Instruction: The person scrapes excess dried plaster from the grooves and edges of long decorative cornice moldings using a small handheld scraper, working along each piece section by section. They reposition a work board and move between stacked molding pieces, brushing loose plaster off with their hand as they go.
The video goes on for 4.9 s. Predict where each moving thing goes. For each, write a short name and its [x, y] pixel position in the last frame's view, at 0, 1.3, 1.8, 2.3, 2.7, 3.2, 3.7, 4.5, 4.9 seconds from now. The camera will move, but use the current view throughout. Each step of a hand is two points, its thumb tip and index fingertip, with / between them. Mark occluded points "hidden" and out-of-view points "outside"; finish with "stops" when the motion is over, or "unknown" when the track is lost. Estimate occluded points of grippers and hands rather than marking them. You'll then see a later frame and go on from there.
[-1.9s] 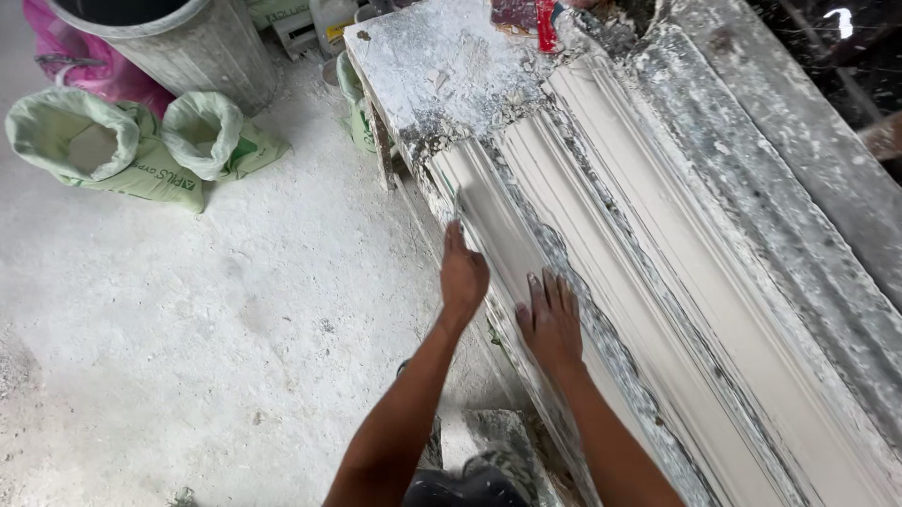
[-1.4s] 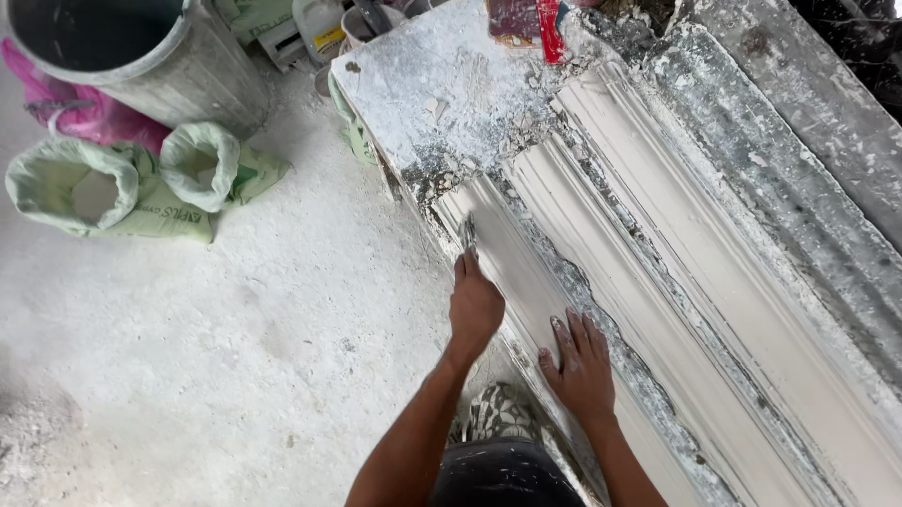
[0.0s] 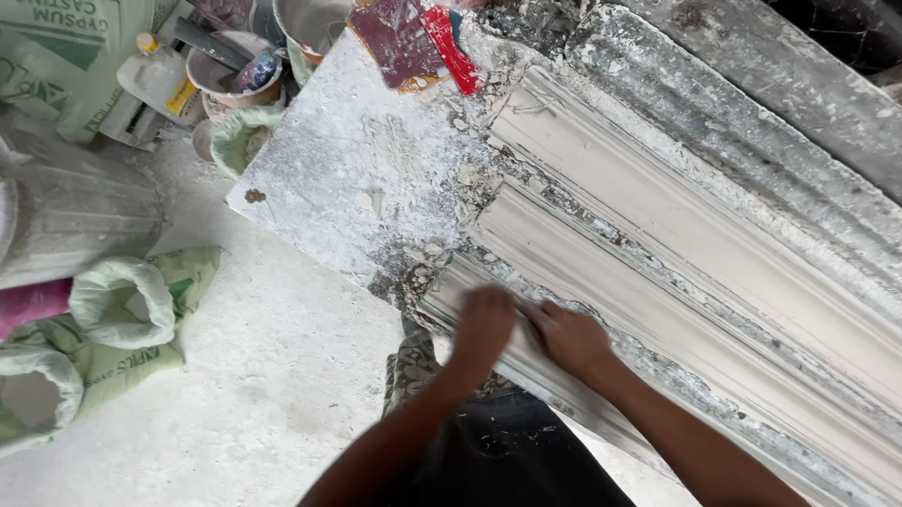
small plaster-crusted scraper knife: [519, 304] [503, 312] [642, 401] [738, 455] outside outside outside outside outside
left hand: [501, 312]/[497, 294] [461, 292]/[492, 294] [616, 379]/[624, 377] [719, 435]/[727, 435] outside outside outside outside outside
right hand: [528, 326]/[519, 301] [636, 449]/[705, 482] [638, 448]/[692, 479] [624, 435]/[663, 456] outside outside outside outside outside

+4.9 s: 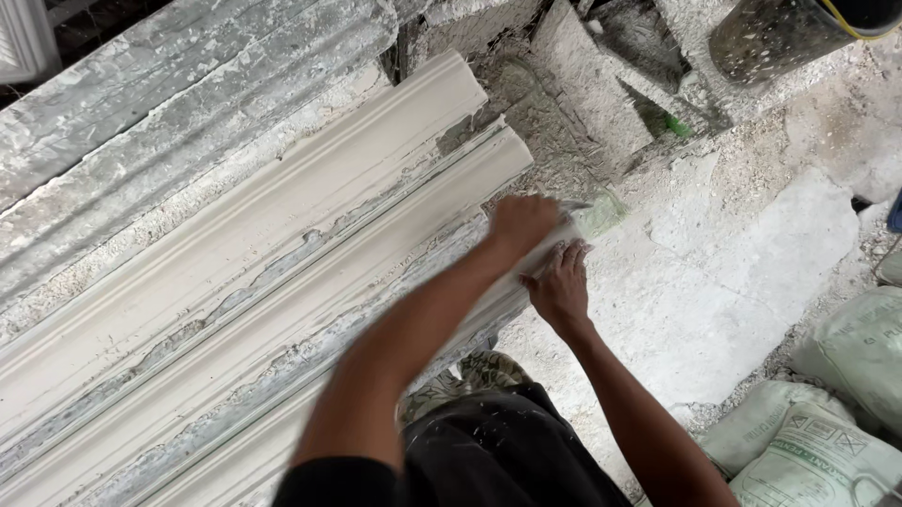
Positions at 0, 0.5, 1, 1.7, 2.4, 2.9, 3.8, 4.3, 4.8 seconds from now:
small plaster-crusted scraper knife: [561, 218] [451, 341] [449, 338] [481, 307] [471, 329] [441, 367] [416, 328] [401, 344] [371, 367]
left hand: [545, 213]/[543, 211] [447, 364]/[444, 333] [442, 378]/[451, 350] [471, 341]/[482, 323] [480, 358]/[451, 333] [493, 364]/[440, 375] [471, 299]/[442, 337] [451, 319]/[418, 360] [418, 347]/[391, 378]
right hand: [516, 277]/[561, 242] [562, 258]/[594, 226] [554, 255]/[591, 210] [577, 244]/[580, 218] [609, 211]/[617, 206] [460, 327]/[458, 314] [404, 345]/[417, 325] [383, 371]/[390, 349] [354, 390]/[370, 367]

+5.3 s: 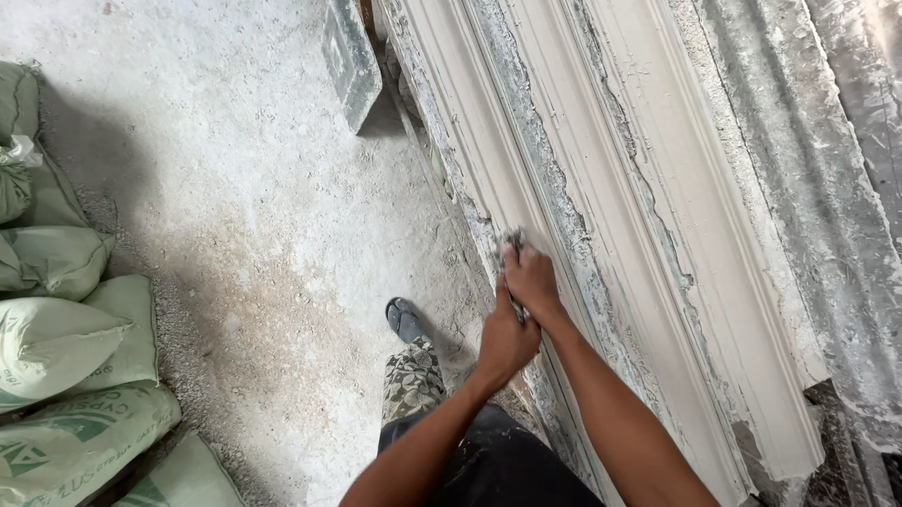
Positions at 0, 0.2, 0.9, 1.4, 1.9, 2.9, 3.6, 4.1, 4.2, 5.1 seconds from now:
small plaster-crusted scraper knife: [514, 259] [512, 252] [508, 230] [503, 212] [499, 202] [468, 127] [438, 77] [427, 37] [436, 53] outside
left hand: [533, 320]/[497, 281] [528, 304]/[490, 268] [538, 284]/[497, 247] [528, 254]/[489, 219] [526, 242]/[480, 211] [488, 181]/[457, 145] [454, 135]/[427, 98] [445, 90]/[413, 58] [451, 100]/[416, 68] outside
right hand: [506, 243]/[513, 254] [498, 228]/[507, 237] [498, 213]/[506, 228] [489, 189]/[502, 208] [483, 172]/[495, 188] [458, 109]/[471, 131] [432, 62]/[443, 86] [416, 13]/[429, 40] [420, 24]/[434, 52] outside

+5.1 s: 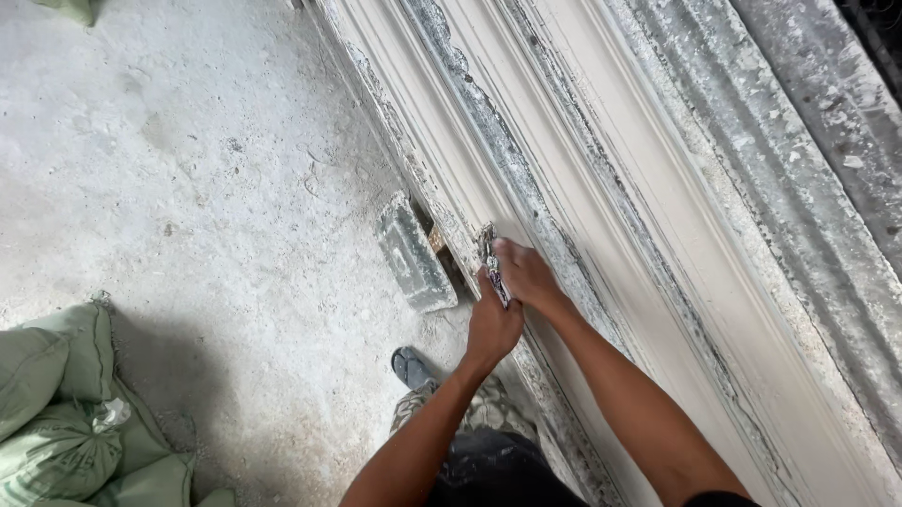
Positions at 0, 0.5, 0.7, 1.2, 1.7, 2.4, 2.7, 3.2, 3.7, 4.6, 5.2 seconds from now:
small plaster-crusted scraper knife: [492, 262] [478, 257] [454, 220] [409, 139] [386, 80] outside [348, 1] outside outside outside outside
left hand: [512, 301]/[477, 271] [493, 311]/[474, 275] [472, 257]/[449, 226] [416, 171]/[406, 148] [395, 118]/[384, 92] [353, 29]/[342, 4] [353, 37]/[343, 10] outside outside outside outside
right hand: [501, 241]/[500, 253] [501, 260]/[506, 233] [495, 262]/[500, 232] [494, 261]/[499, 233] [484, 231]/[484, 204] [406, 84]/[410, 56] [407, 88]/[413, 61] [403, 84]/[407, 53] outside outside outside

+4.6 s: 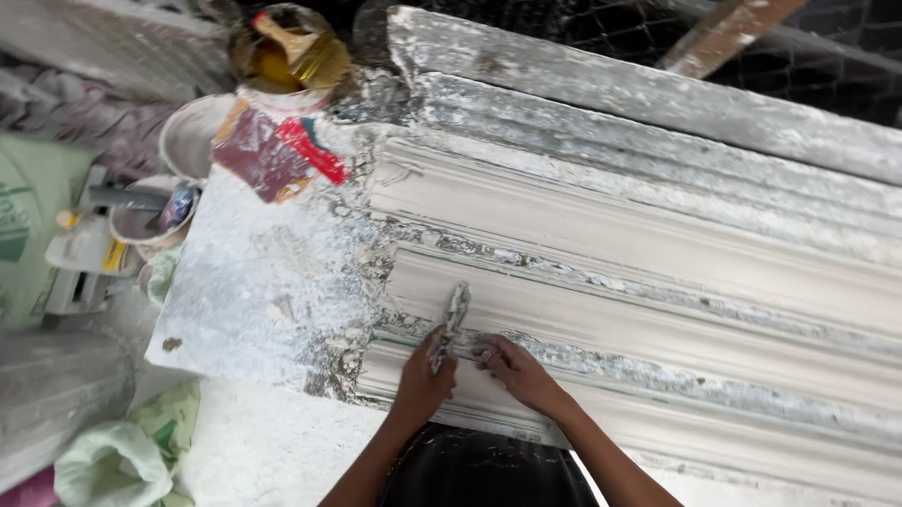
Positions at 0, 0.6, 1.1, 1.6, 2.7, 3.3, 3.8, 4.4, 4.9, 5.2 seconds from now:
small plaster-crusted scraper knife: [450, 324] [433, 313] [431, 294] [411, 287] [396, 308] [403, 304] [408, 304] [446, 314] [490, 322] [502, 323]
left hand: [451, 361]/[444, 330] [476, 358]/[432, 326] [492, 319]/[442, 315] [474, 302]/[432, 304] [367, 333]/[386, 321] [369, 324]/[384, 312] [385, 327]/[401, 317] [428, 337]/[441, 328] [450, 338]/[462, 331] [474, 339]/[486, 333]
right hand: [487, 356]/[477, 339] [424, 312]/[438, 314] [431, 293]/[450, 295] [412, 286]/[430, 288] [586, 369]/[605, 346] stops

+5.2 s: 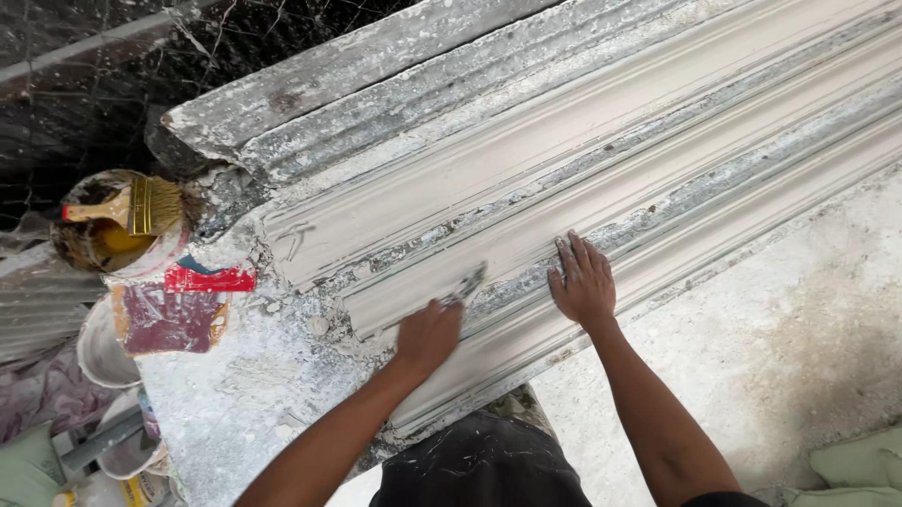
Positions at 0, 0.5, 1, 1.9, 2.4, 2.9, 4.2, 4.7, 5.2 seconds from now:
small plaster-crusted scraper knife: [465, 287] [520, 261] [559, 235] [537, 251] [650, 194] [740, 147] [823, 101] [853, 98] [866, 85]
left hand: [453, 317]/[460, 304] [503, 293]/[507, 285] [543, 270]/[546, 263] [531, 285]/[533, 267] [640, 221]/[640, 215] [740, 165]/[724, 177] [817, 135]/[802, 134] [845, 124]/[839, 121] [863, 111]/[853, 109]
right hand: [550, 268]/[560, 237] [554, 268]/[573, 238] [575, 266]/[587, 243] [682, 199]/[693, 184] [691, 197]/[708, 177] [731, 193]/[760, 168] [822, 146]/[845, 117] outside outside

